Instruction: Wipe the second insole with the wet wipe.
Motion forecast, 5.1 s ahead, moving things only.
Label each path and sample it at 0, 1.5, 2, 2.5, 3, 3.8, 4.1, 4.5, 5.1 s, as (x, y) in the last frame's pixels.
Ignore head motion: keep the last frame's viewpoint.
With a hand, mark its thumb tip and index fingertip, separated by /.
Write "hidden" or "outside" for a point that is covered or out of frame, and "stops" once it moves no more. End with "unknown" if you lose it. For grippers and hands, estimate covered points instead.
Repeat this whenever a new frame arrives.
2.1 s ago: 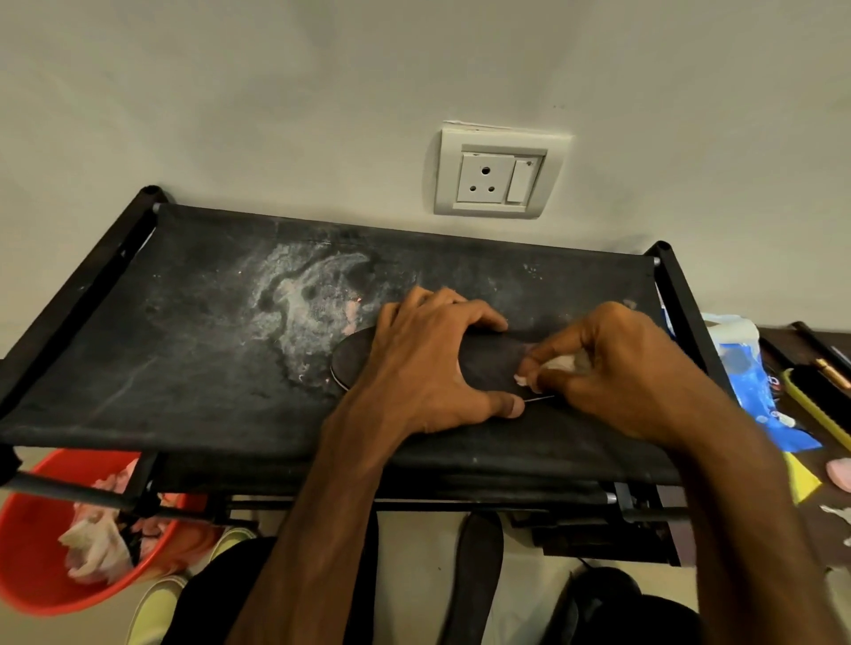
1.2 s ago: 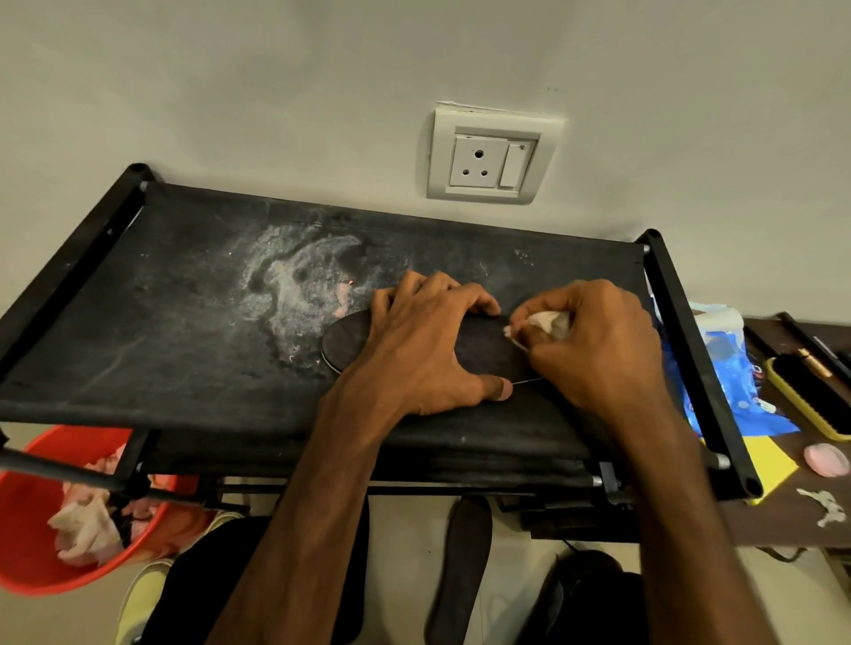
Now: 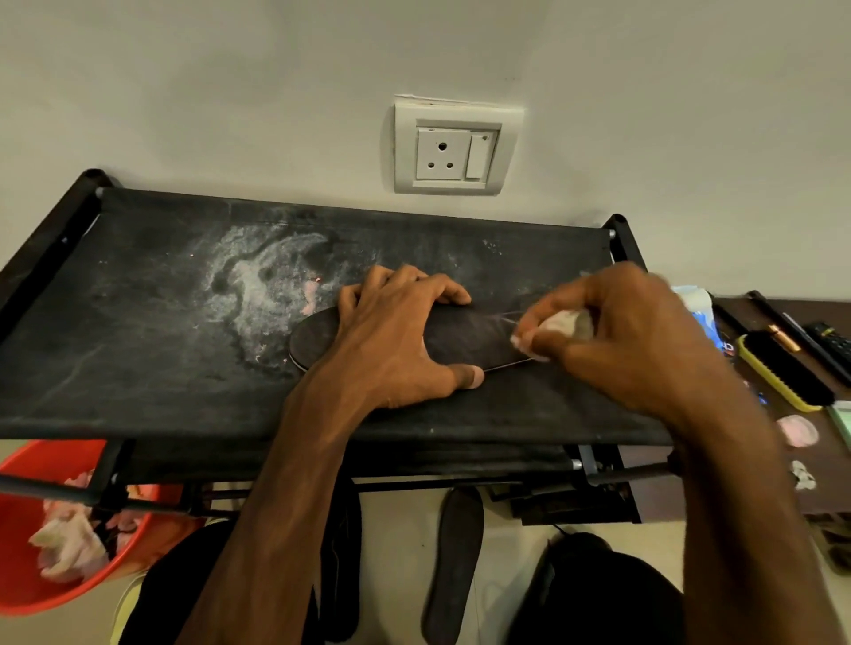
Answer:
crumpled white wet wipe: (561, 327) (529, 337) (534, 335) (545, 342) (547, 336) (539, 303) (567, 336) (549, 298) (621, 309)
left hand: (487, 374)/(472, 293) (514, 371)/(490, 299) (514, 369)/(490, 299) (513, 368)/(493, 297) (514, 369)/(493, 298) (517, 367)/(496, 299) (516, 366)/(495, 295) (516, 368)/(495, 296) (502, 367)/(482, 294)
right hand: (524, 341)/(522, 339) (502, 352)/(496, 335) (504, 344)/(501, 335) (513, 353)/(508, 344) (518, 345)/(511, 336) (514, 303)/(511, 293) (536, 343)/(533, 337) (527, 296)/(522, 289) (586, 298)/(591, 299)

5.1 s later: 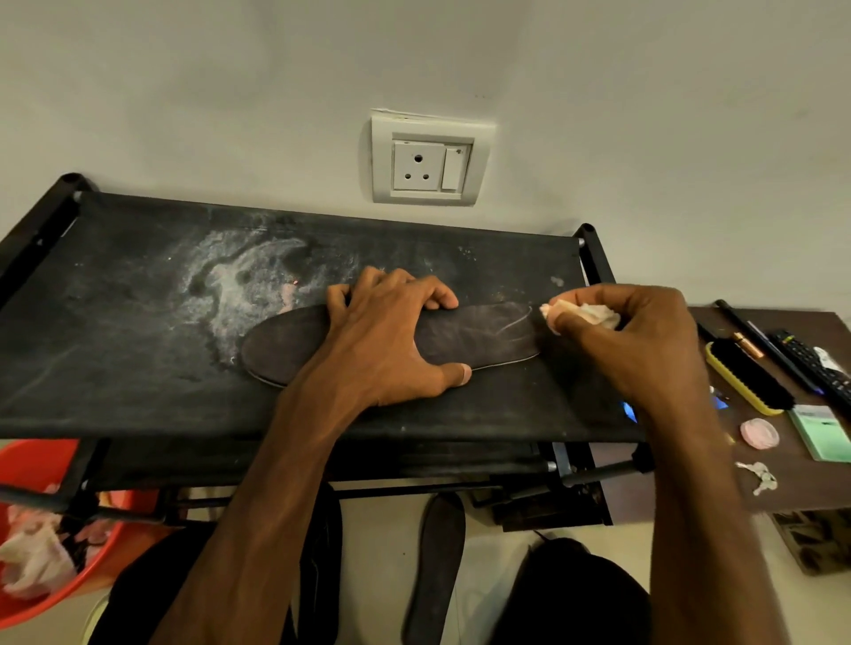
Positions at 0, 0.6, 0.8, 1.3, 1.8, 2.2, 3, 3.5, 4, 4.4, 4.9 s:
crumpled white wet wipe: (585, 315) (553, 335) (545, 334) (549, 334) (502, 336) (499, 333) (555, 306) (551, 310) (527, 307) (518, 311) (531, 310)
dark insole with faint marks: (392, 343) (371, 351) (370, 353) (374, 354) stops
left hand: (473, 370)/(455, 301) (501, 369)/(477, 299) (500, 369)/(477, 299) (501, 369)/(480, 298) (490, 366)/(479, 299) (492, 367)/(479, 298) (500, 366)/(480, 300) stops
right hand: (553, 304)/(558, 305) (529, 323)/(532, 325) (525, 323)/(526, 325) (523, 328)/(524, 334) (481, 332)/(496, 359) (476, 331)/(483, 346) (533, 299)/(534, 314) (526, 303)/(531, 312) (506, 297)/(511, 298) (495, 307)/(497, 315) (511, 303)/(520, 313)

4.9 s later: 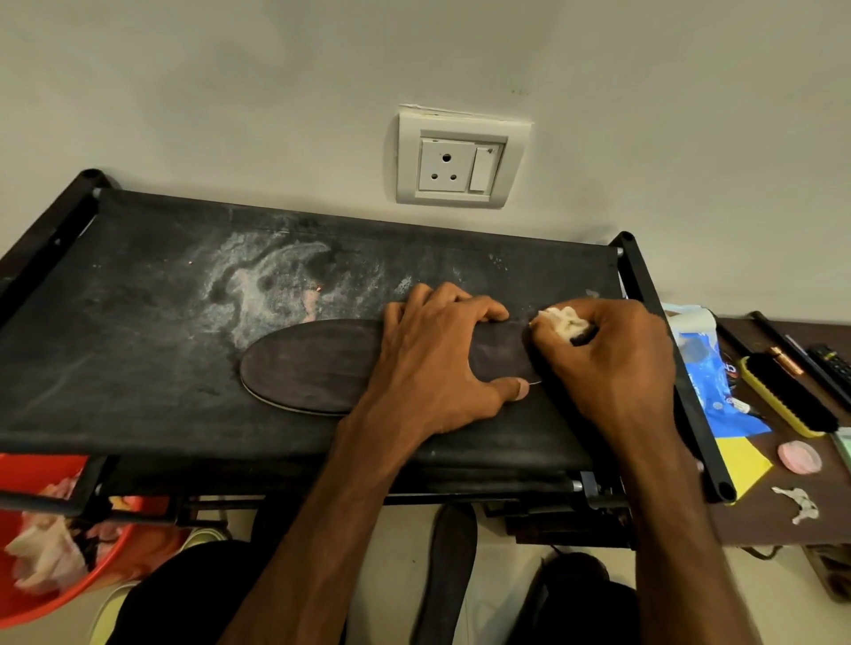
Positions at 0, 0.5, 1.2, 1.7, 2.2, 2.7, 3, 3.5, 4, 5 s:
crumpled white wet wipe: (564, 322) (502, 337) (538, 331) (529, 345) (575, 312) (538, 329) (460, 345) (544, 329) (518, 335) (507, 342)
dark insole with faint marks: (399, 363) (399, 363) (397, 363) (398, 364) (404, 358) (405, 365) (404, 365) (428, 362) stops
left hand: (531, 386)/(507, 310) (498, 386)/(506, 308) (522, 387)/(505, 309) (526, 388)/(508, 307) (484, 387)/(456, 278) (454, 404)/(430, 314) (455, 403)/(433, 316) (473, 398)/(455, 311) stops
right hand: (543, 314)/(550, 324) (481, 338)/(492, 359) (513, 327)/(521, 344) (499, 348)/(500, 346) (581, 306)/(562, 287) (549, 334)/(535, 318) (474, 353)/(453, 334) (567, 335)/(532, 311) (539, 337)/(505, 321) (523, 337)/(493, 324)

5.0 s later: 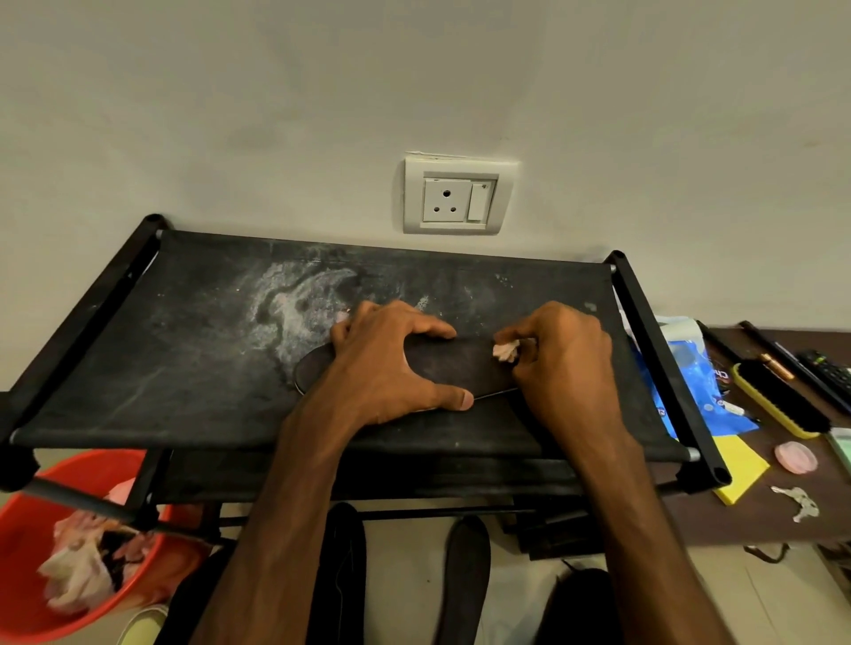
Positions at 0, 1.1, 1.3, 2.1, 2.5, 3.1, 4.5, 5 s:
crumpled white wet wipe: (508, 351) (466, 360) (466, 366) (427, 358) (391, 342) (484, 356) (433, 349) (375, 345)
left hand: (478, 399)/(457, 329) (479, 396)/(447, 301) (440, 405)/(390, 301) (398, 415)/(360, 333) (394, 415)/(360, 333) (398, 413)/(357, 330) (346, 412)/(336, 341) (350, 415)/(323, 331)
right hand: (522, 346)/(495, 336) (468, 358)/(458, 344) (467, 364)/(464, 353) (438, 357)/(415, 343) (397, 342)/(374, 331) (499, 362)/(471, 345) (439, 351)/(419, 336) (384, 339)/(358, 330)

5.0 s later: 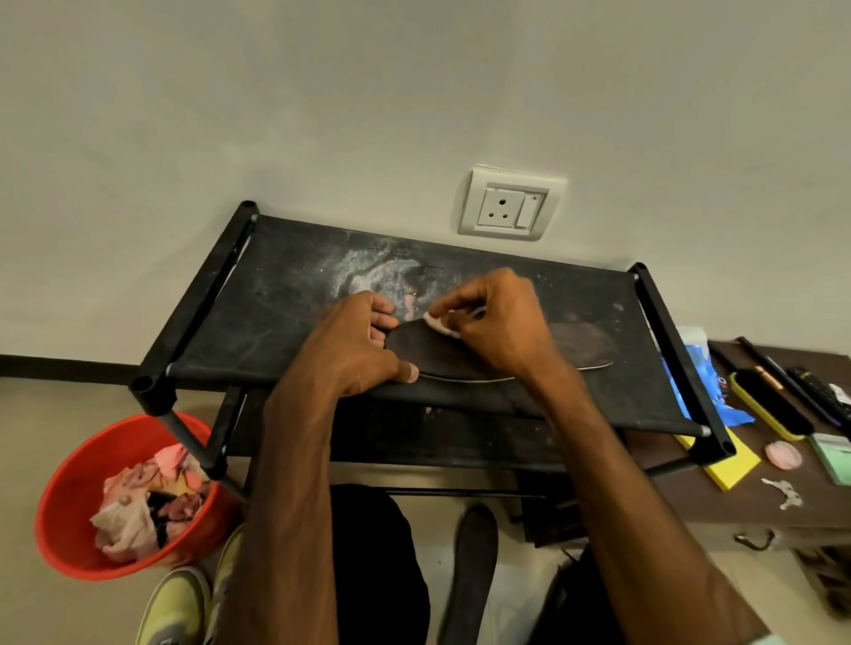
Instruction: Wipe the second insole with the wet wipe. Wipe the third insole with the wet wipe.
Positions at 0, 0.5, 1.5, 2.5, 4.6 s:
crumpled white wet wipe: (443, 323) (411, 355) (517, 361) (608, 406) hidden
dark insole with faint marks: (489, 348) (493, 347) (505, 351) (540, 367) hidden
left hand: (425, 378)/(396, 309) (417, 379)/(411, 320) (468, 389)/(419, 309) (521, 234)/(509, 218) unknown
right hand: (450, 320)/(431, 309) (422, 360)/(396, 353) (533, 360)/(512, 352) (576, 379)/(570, 363) unknown

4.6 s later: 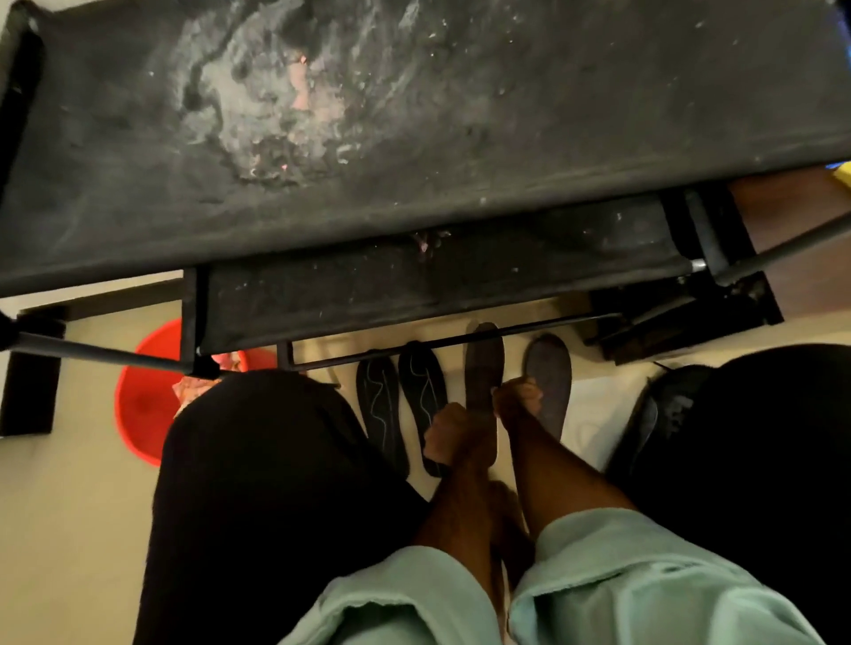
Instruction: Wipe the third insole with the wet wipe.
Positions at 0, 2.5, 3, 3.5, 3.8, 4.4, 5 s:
crumpled white wet wipe: hidden hidden (627, 486) (805, 638) outside (761, 178) (708, 6)
dark insole with pink chalk lines: (424, 403) (501, 446) (461, 444) (488, 549) (513, 431) outside outside

